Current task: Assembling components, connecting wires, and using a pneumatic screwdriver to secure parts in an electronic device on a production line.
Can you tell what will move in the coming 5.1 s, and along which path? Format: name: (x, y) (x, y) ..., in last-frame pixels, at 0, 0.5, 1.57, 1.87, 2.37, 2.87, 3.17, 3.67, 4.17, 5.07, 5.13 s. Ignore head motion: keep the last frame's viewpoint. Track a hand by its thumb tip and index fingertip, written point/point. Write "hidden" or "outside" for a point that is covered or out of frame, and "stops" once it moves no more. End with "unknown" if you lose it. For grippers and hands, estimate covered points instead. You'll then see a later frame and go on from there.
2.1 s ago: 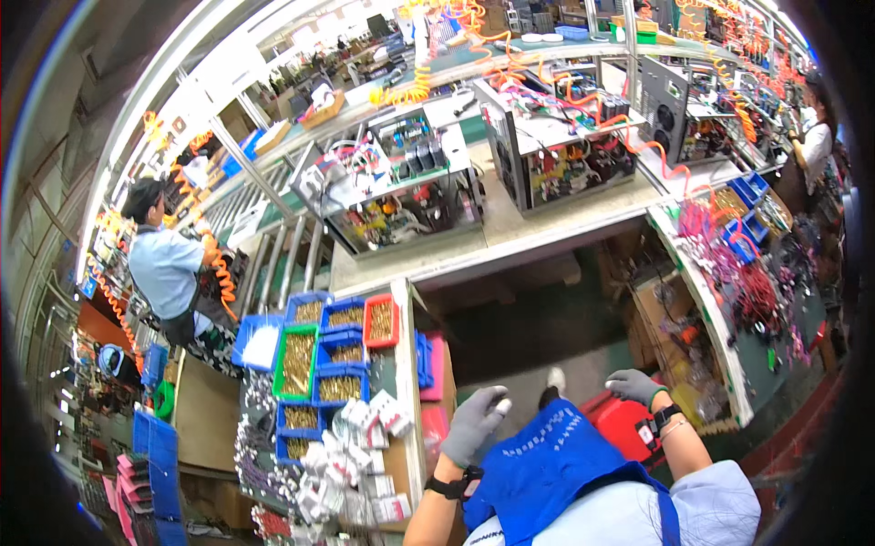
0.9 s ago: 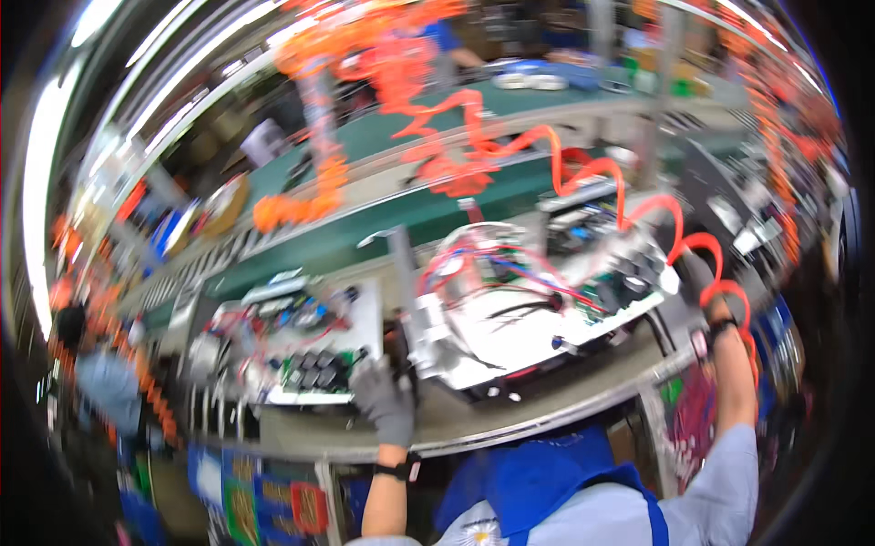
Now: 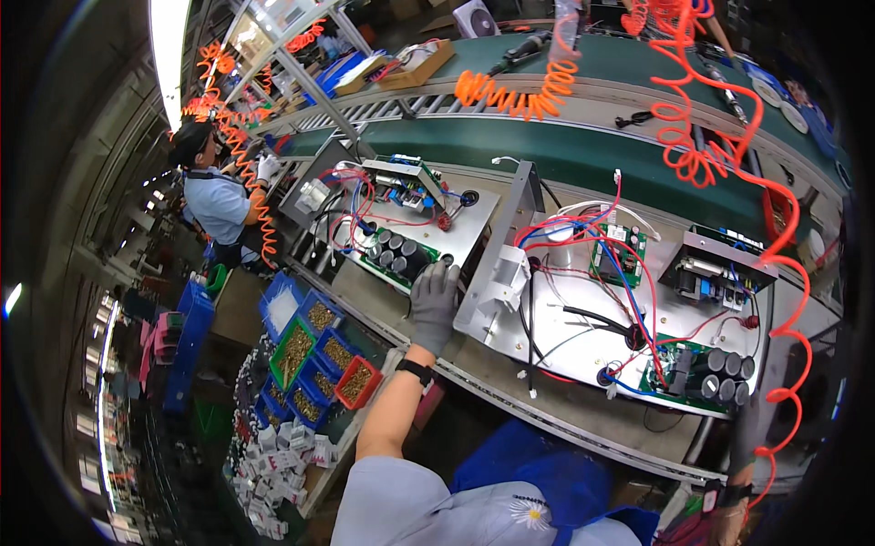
open metal electronic chassis: (392, 225) (384, 231) hidden hidden (462, 232) stops
open metal electronic chassis: (618, 303) (639, 320) (760, 355) stops
left hand: (453, 287)/(455, 267) (450, 287)/(446, 261) (650, 449)/(651, 424) (654, 484)/(651, 467) (675, 486)/(679, 476) unknown
right hand: (742, 395)/(743, 386) (736, 388)/(733, 379) (814, 399)/(812, 397) unknown

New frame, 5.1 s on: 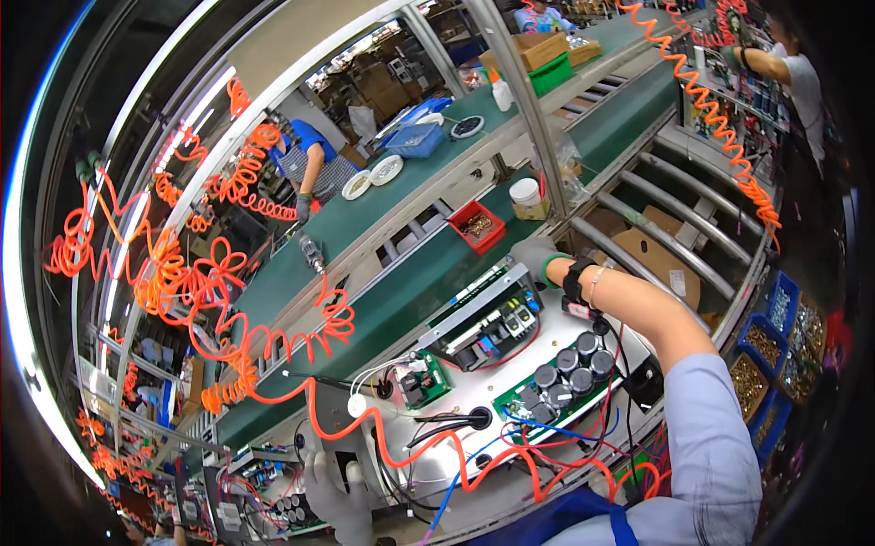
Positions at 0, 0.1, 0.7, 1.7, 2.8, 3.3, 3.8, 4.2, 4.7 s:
short blue wire: hidden (533, 265) (528, 238) (508, 269) (495, 294) (467, 272) (479, 268) (482, 274) (472, 288)
left hand: (354, 470)/(322, 456) (355, 470)/(322, 456) (434, 412)/(425, 381) (487, 285)/(480, 279) (484, 310)/(495, 293) (444, 291)/(449, 288) (450, 298)/(459, 294) (466, 308)/(479, 292) (430, 413)/(441, 387)
right hand: (511, 266)/(523, 265) (507, 252)/(517, 253) (549, 236)/(547, 228) (524, 270)/(502, 268) (489, 285)/(479, 274) (534, 306)/(532, 298) (504, 326)/(507, 306) (512, 318)/(520, 309) (552, 292)/(550, 281)

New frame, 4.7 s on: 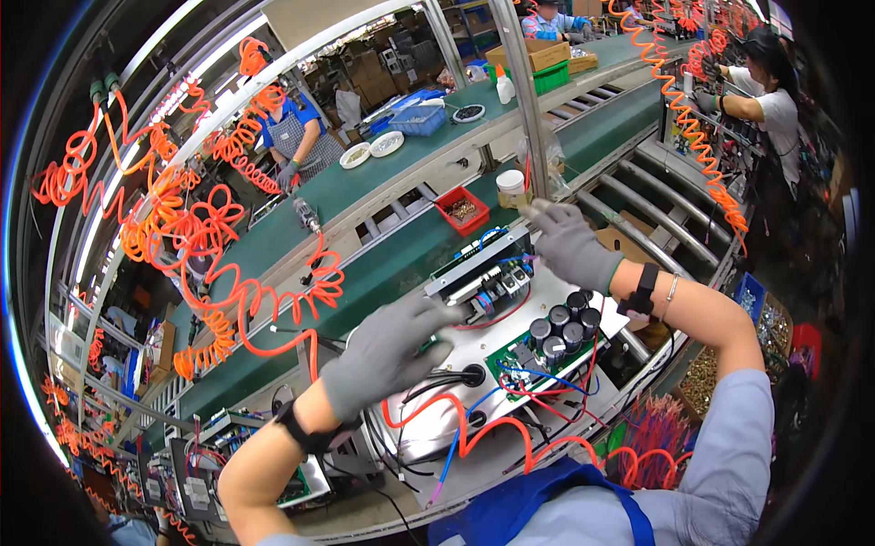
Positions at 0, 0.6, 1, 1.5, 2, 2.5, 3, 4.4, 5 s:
silver pneumatic screwdriver: hidden hidden hidden (699, 503) (733, 465) (730, 478) (731, 475) (768, 438) (664, 402)
orange coiled air hose: (440, 400) (440, 400) (440, 400) (440, 400) (440, 400) (507, 445) (523, 439) (485, 511) outside
left hand: (444, 349)/(458, 321) (440, 538)/(438, 521) (474, 498)/(472, 481) (579, 500)/(593, 460) (594, 430)/(592, 413) (689, 399)/(697, 389) (695, 395)/(699, 390) (717, 496)/(716, 487) (492, 261)/(489, 249)
right hand: (544, 258)/(543, 249) (545, 268)/(540, 259) (594, 291)/(596, 260) (709, 501)/(714, 496) (753, 473)/(747, 472) (746, 474)/(741, 479) (748, 468)/(742, 471) (779, 437)/(770, 416) (666, 464)/(655, 378)

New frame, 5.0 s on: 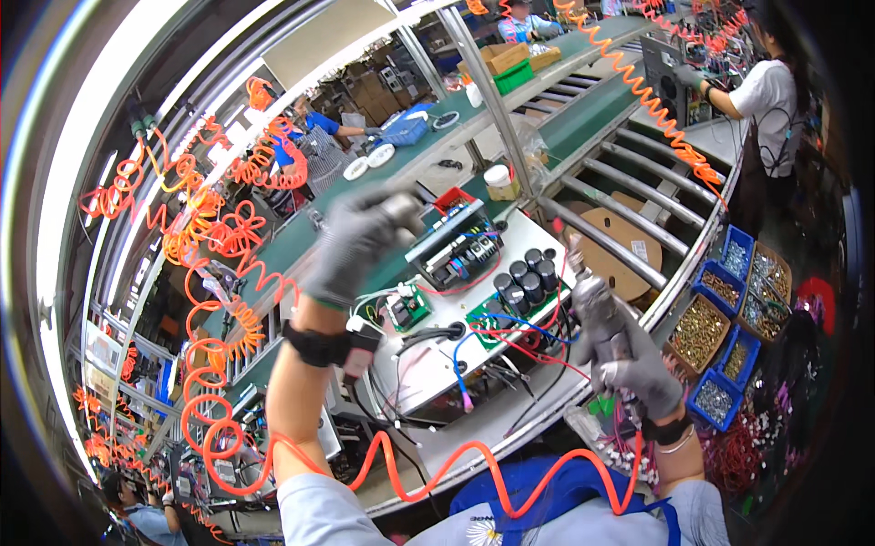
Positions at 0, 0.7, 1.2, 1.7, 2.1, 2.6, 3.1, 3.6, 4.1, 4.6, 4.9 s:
silver pneumatic screwdriver: (602, 321) (548, 316) (566, 299) (561, 291) (557, 291) (550, 291) (547, 289) (549, 288) (563, 298) (705, 398) (715, 466)
orange coiled air hose: (444, 471) (443, 466) (445, 466) (435, 467) (427, 472) (420, 475) (412, 480) (421, 477) (419, 482) (436, 482) (503, 477)
left hand: (411, 204)/(420, 203) (462, 225)/(475, 239) (487, 238)/(487, 231) (485, 240)/(483, 238) (483, 247)/(481, 242) (475, 250)/(472, 247) (463, 242)/(468, 229) (463, 244)/(472, 233) (452, 243)/(463, 224) (454, 235)/(464, 206) (524, 341)/(527, 296)
right hand: (607, 375)/(592, 301) (556, 359)/(552, 294) (563, 330)/(569, 282) (555, 312)/(559, 277) (550, 311)/(555, 271) (542, 308)/(551, 273) (541, 298)/(546, 275) (541, 295)/(547, 270) (558, 316)/(564, 283) (702, 389)/(714, 364) (735, 438)/(742, 435)

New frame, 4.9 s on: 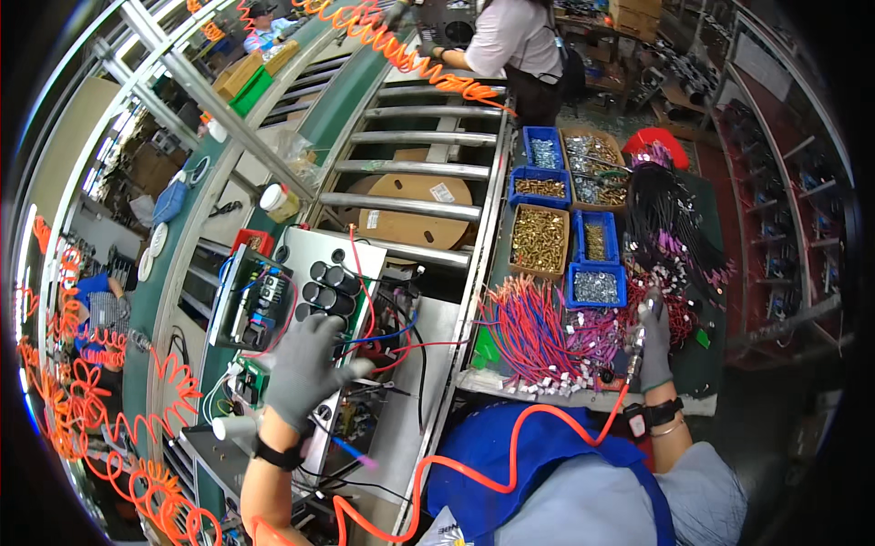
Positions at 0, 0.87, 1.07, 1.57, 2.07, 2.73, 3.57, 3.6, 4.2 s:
orange coiled air hose: (451, 467) (306, 501) stops
thin red wire: (358, 259) (379, 378) (385, 367) (307, 321) (207, 244) (294, 382) (300, 388) (302, 388) (303, 305)
red and blue wire pair: (390, 339) (381, 378) (393, 368) (375, 369) (350, 370) (350, 370) (350, 370) (350, 370) hidden
left hand: (357, 361)/(332, 317) (453, 415)/(443, 418) (481, 423)/(475, 422) (439, 489)/(420, 476) (363, 448)/(317, 437) (362, 418)/(357, 409) (357, 397)/(360, 388) (358, 397)/(360, 388) (411, 416)/(416, 418)
right hand: (643, 307)/(648, 299) (550, 312)/(562, 274) (364, 375)/(346, 350) (290, 348)/(286, 337) (220, 302)/(232, 306) (275, 397)/(277, 385) (292, 372)/(293, 361) (295, 373)/(295, 362) (313, 405)/(307, 402)

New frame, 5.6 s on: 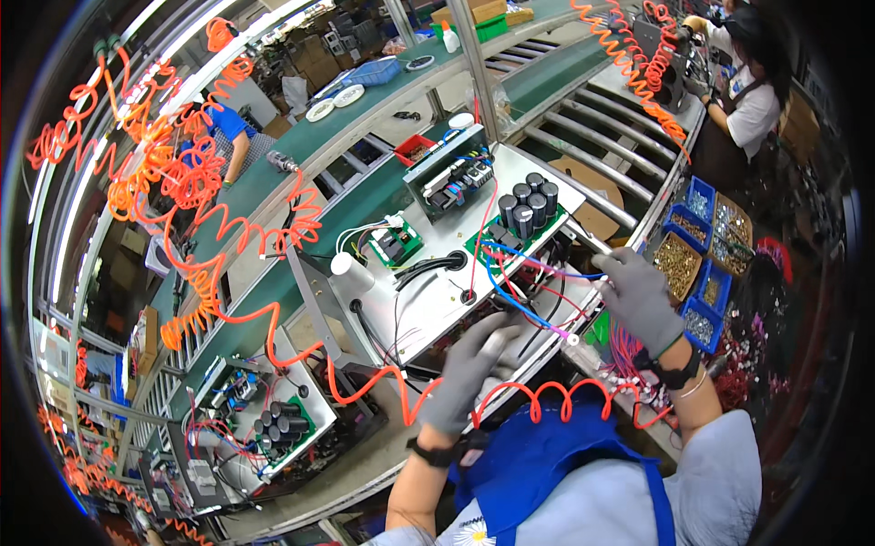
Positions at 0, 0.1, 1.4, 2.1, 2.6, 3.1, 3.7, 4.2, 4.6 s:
blue wire with ring terminal: (520, 307) (521, 307) (471, 270) (474, 282) (482, 324) stops
red and blue wire pair: (550, 270) (545, 265) (527, 257) (527, 257) (527, 262) (522, 292) (546, 308) (518, 328) (532, 340)
left hand: (500, 337)/(509, 323) (516, 321)/(532, 313) (478, 310)/(488, 301) (479, 331)/(487, 332) (484, 357)/(492, 358) (514, 334)/(527, 322) (465, 239)/(452, 235) (563, 385)/(562, 378) (601, 425)/(597, 417)
right hand: (597, 285)/(594, 267) (587, 286)/(582, 267) (467, 292)/(476, 289) (495, 305)/(495, 299) (528, 307)/(558, 249) (552, 334)/(563, 327) (599, 376)/(605, 371) (631, 412)/(633, 410) (655, 364)/(657, 364)

